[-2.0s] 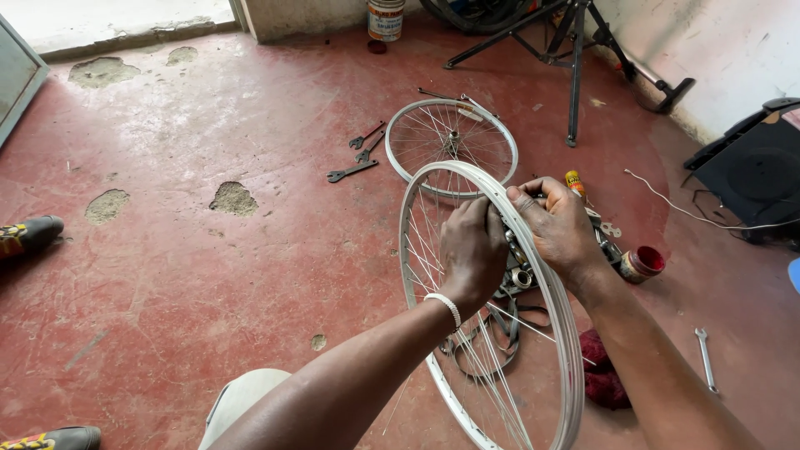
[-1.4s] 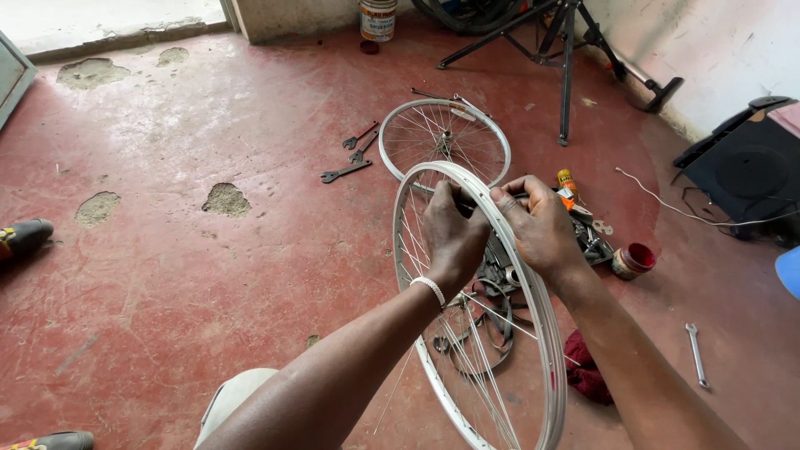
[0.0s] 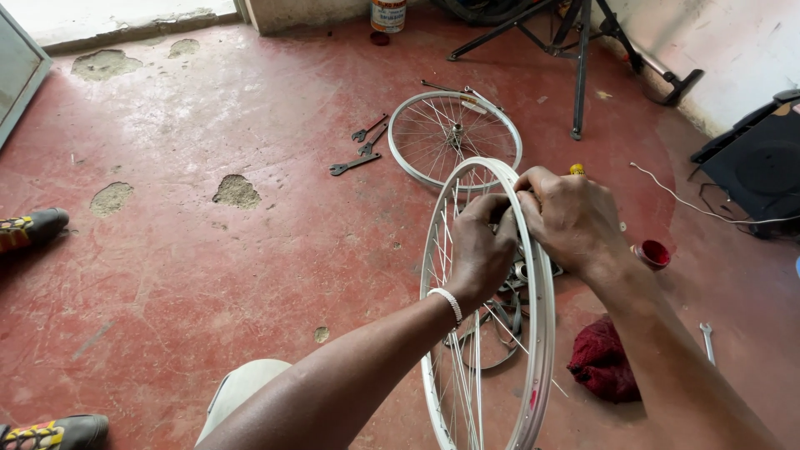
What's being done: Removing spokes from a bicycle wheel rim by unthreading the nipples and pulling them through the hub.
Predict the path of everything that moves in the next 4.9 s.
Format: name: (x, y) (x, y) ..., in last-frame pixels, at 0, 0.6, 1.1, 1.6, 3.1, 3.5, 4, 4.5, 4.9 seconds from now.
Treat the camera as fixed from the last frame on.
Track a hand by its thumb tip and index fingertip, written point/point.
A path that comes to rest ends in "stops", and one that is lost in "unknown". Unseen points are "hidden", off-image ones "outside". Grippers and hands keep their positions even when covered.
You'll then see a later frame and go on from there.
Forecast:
silver spoked bicycle wheel: (485, 312) (493, 312) (495, 309) (494, 316) (470, 318) (476, 318) (463, 316) (483, 323) (496, 321)
left hand: (514, 209)/(518, 206) (517, 211)/(518, 205) (513, 212)/(506, 210) (516, 212)/(519, 210) (514, 205)/(514, 204) (522, 216)/(516, 213) (513, 219)/(519, 209) (512, 239)/(530, 226) (513, 240)/(529, 229)
right hand: (522, 195)/(520, 191) (526, 197)/(524, 190) (525, 198)/(514, 191) (522, 197)/(523, 195) (521, 199)/(518, 193) (525, 204)/(538, 201) (533, 202)/(535, 199) (549, 214)/(544, 199) (552, 224)/(552, 210)

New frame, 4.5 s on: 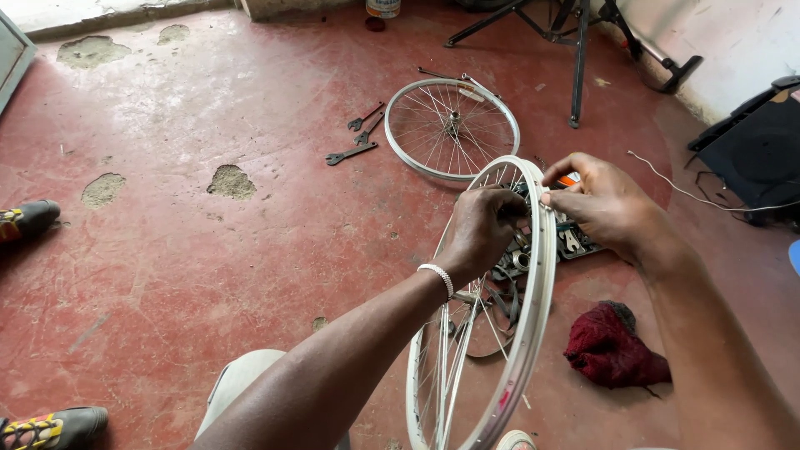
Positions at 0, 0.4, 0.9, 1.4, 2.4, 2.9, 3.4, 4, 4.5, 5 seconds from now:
silver spoked bicycle wheel: (481, 310) (494, 307) (499, 301) (502, 299) (492, 304) (486, 305) (487, 300) (487, 274) (476, 253) (483, 248)
left hand: (510, 226)/(529, 213) (511, 227)/(528, 216) (504, 222)/(520, 214) (502, 228)/(521, 215) (506, 228)/(517, 217) (506, 224)/(514, 214) (513, 220)/(516, 211) (501, 193)/(509, 191) (504, 184)/(506, 181) (502, 177)/(506, 170)
right hand: (548, 200)/(544, 185) (551, 210)/(551, 196) (544, 209)/(534, 196) (547, 207)/(536, 203) (536, 205)/(536, 202) (535, 207)/(530, 200) (535, 208)/(523, 191) (523, 182)/(520, 171) (518, 173)/(517, 166) (516, 158)/(519, 154)

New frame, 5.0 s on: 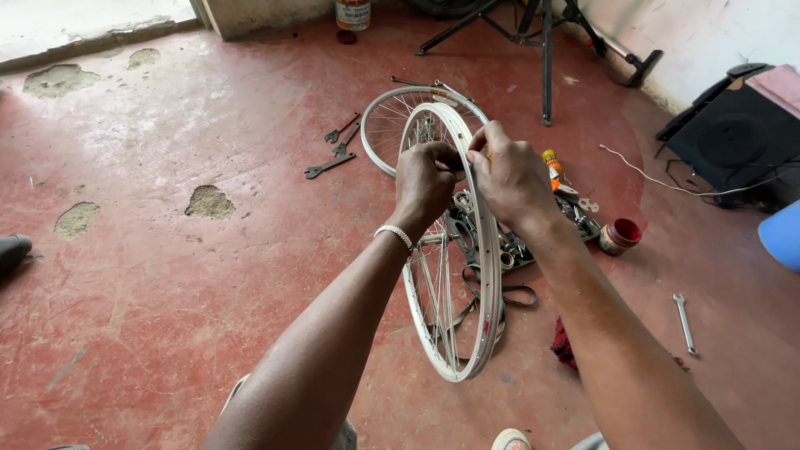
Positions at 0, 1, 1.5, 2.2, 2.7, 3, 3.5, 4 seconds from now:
silver spoked bicycle wheel: (450, 243) (451, 243) (449, 239) (449, 244) (442, 246) stops
left hand: (462, 174)/(465, 166) (459, 175)/(463, 169) (458, 177)/(460, 171) (464, 179)/(466, 175) (462, 183)/(467, 176) (452, 186)/(470, 176) (455, 188)/(475, 182) (452, 191)/(473, 182)
right hand: (471, 154)/(474, 150) (472, 156)/(467, 153) (501, 126)/(482, 142) (473, 167)/(468, 164) (473, 174)/(471, 167) (480, 170)/(481, 166) (479, 178)/(482, 180) (478, 160)/(478, 161)

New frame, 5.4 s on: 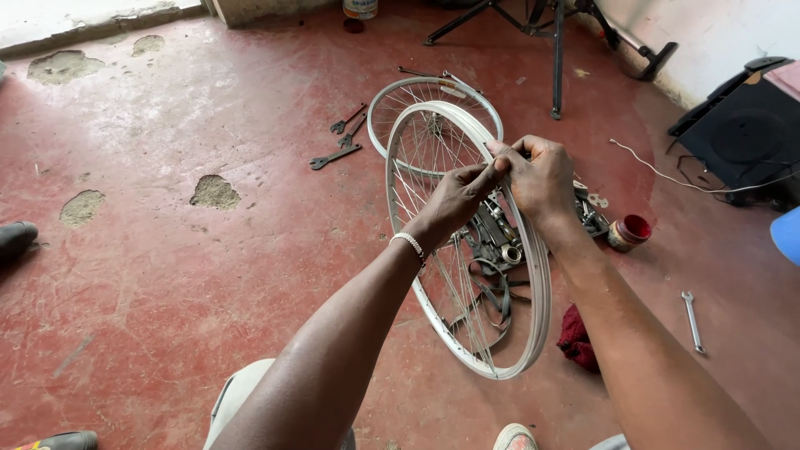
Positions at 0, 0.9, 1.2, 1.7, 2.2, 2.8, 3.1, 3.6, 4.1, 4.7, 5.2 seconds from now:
silver spoked bicycle wheel: (465, 240) (468, 238) (457, 238) (460, 245) (397, 240) (451, 209) (477, 234) (474, 424) outside outside outside
left hand: (509, 161)/(506, 194) (479, 149)/(468, 137) (468, 157)/(474, 148) (475, 161)/(482, 162) (412, 157)/(392, 165) (469, 131)/(453, 93) (490, 24)/outside (431, 141)/(428, 135) (461, 202)/(449, 222) (476, 233)/(489, 219) (463, 247)/(471, 222)
right hand: (490, 145)/(499, 169) (510, 133)/(508, 183) (482, 141)/(482, 178) (465, 187)/(459, 201) (416, 213)/(409, 220) (474, 179)/(459, 201) (546, 164)/(510, 168) (504, 308)/(487, 318) (505, 369)/(505, 369) (516, 401)/(513, 398) (506, 398)/(506, 417)

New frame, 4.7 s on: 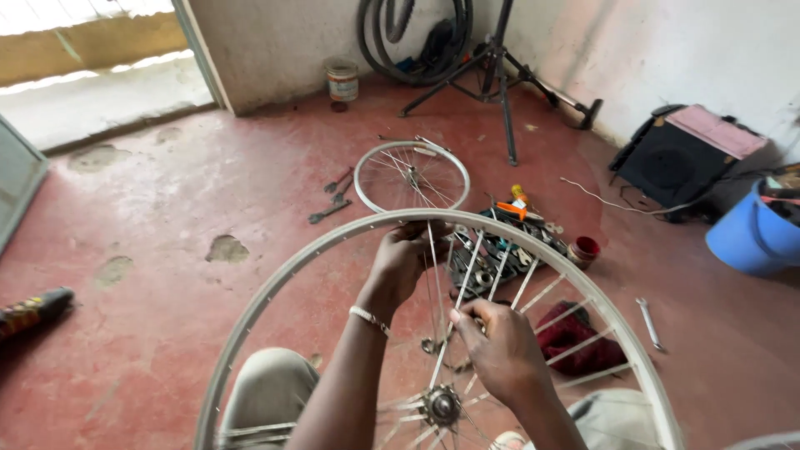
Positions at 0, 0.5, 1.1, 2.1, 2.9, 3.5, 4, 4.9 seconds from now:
silver spoked bicycle wheel: (441, 402) (439, 406) (435, 389) (431, 360) (439, 383) (439, 391) stops
left hand: (432, 234)/(441, 226) (424, 244)/(430, 229) (423, 218)/(416, 225) (426, 218)/(425, 229) (424, 224)/(428, 232) (427, 225)/(422, 231) stops
right hand: (456, 317)/(459, 324) (450, 317)/(454, 335) (469, 197)/(458, 214) (421, 206)/(419, 209) (429, 207)/(423, 210) stops

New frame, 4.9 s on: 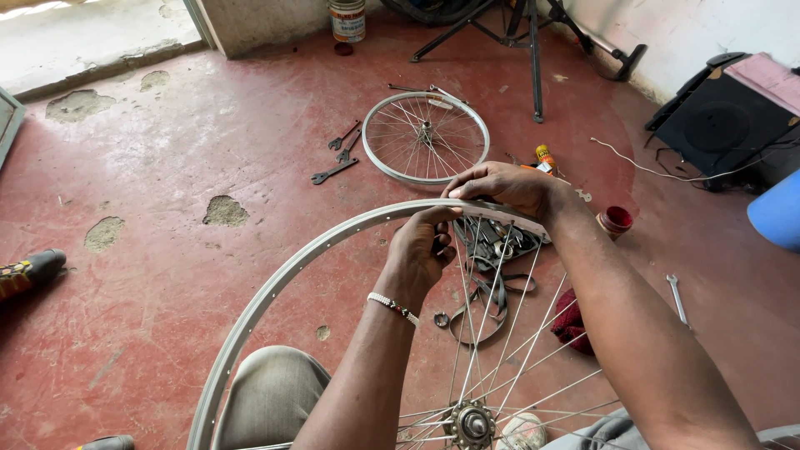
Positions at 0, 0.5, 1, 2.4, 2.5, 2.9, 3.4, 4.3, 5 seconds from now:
left hand: (454, 210)/(444, 216) (448, 211)/(449, 215) (446, 210)/(447, 217) (453, 206)/(439, 213) (458, 207)/(448, 215) (446, 207)/(445, 210) (456, 213)/(447, 218) (456, 212)/(443, 216) (469, 224)/(464, 235)
right hand: (459, 190)/(444, 190) (458, 192)/(444, 194) (460, 188)/(447, 190) (459, 190)/(446, 187) (459, 190)/(446, 188) (463, 195)/(445, 194) (461, 198)/(446, 195) (458, 203)/(445, 201) (466, 165)/(454, 174)

